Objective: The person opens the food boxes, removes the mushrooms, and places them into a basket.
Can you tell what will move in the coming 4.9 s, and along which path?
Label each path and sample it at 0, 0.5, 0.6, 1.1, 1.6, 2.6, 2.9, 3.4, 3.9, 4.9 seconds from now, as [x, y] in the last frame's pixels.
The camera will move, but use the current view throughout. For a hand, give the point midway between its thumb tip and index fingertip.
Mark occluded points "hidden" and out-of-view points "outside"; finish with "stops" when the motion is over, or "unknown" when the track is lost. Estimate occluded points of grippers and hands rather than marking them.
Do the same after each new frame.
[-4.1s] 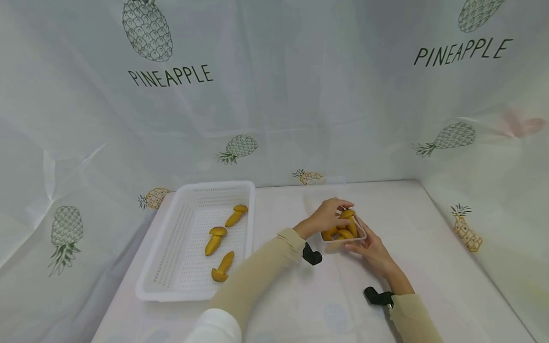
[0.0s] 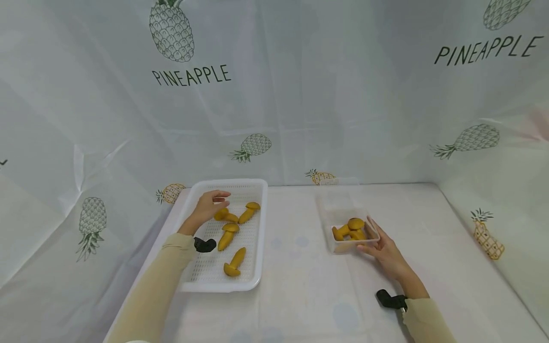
yellow-brown mushroom: [357, 234] [357, 234] [357, 234] [357, 234] [357, 234] [359, 235] [358, 235] [358, 231] [355, 221] [285, 195]
left hand: [229, 201] [276, 189] [289, 190] [336, 202] [361, 223] [369, 241] [370, 243] [369, 238] [362, 224] [291, 186]

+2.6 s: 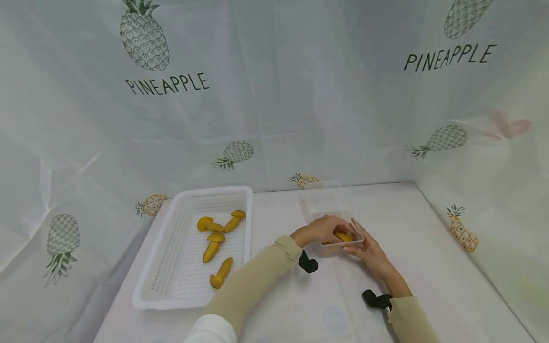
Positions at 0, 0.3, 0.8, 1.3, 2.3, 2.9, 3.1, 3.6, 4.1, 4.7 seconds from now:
yellow-brown mushroom: [343, 236] [342, 236] [342, 233] [338, 223] [269, 201] [235, 215] [230, 222] [226, 242] stops
left hand: [353, 242] [354, 244] [352, 239] [345, 226] [274, 191] [238, 205] [234, 214] [233, 236] [231, 233] [259, 212]

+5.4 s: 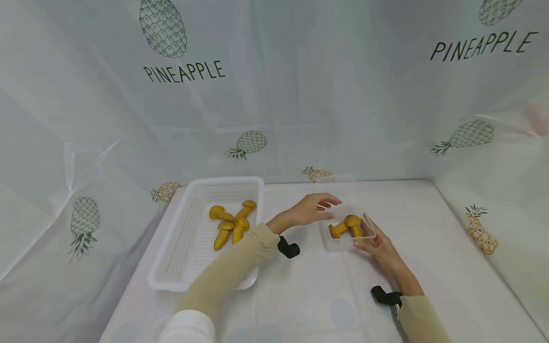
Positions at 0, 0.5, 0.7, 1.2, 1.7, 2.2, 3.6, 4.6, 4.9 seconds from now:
yellow-brown mushroom: [353, 225] [353, 225] [353, 225] [353, 225] [353, 225] [357, 227] [356, 228] [358, 217] [359, 210]
left hand: [341, 212] [360, 221] [362, 223] [364, 227] [361, 227] [361, 228] [362, 227] [359, 213] [357, 206]

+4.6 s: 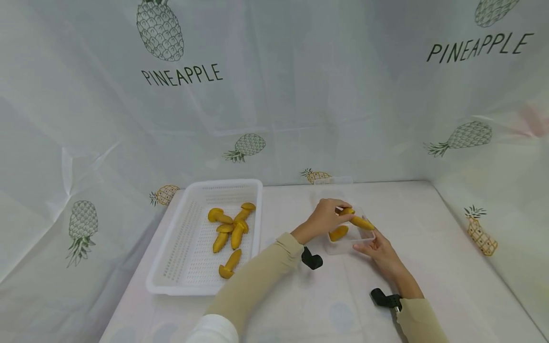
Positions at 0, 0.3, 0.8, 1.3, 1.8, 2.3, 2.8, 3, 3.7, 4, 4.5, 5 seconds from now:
yellow-brown mushroom: [357, 219] [357, 212] [335, 201] [300, 197] [261, 202] [234, 223] [221, 244] [216, 249] [212, 253] stops
left hand: [358, 215] [355, 207] [332, 198] [295, 194] [256, 200] [229, 221] [217, 239] [215, 245] [207, 246] [215, 233] [249, 215] [284, 203]

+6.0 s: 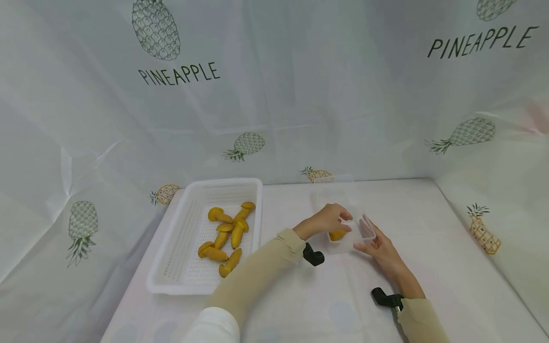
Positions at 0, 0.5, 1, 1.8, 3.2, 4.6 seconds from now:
yellow-brown mushroom: [338, 234] [337, 235] [342, 236] [348, 236] [321, 207] [216, 216]
left hand: [356, 226] [355, 229] [357, 235] [361, 240] [336, 201] [223, 210]

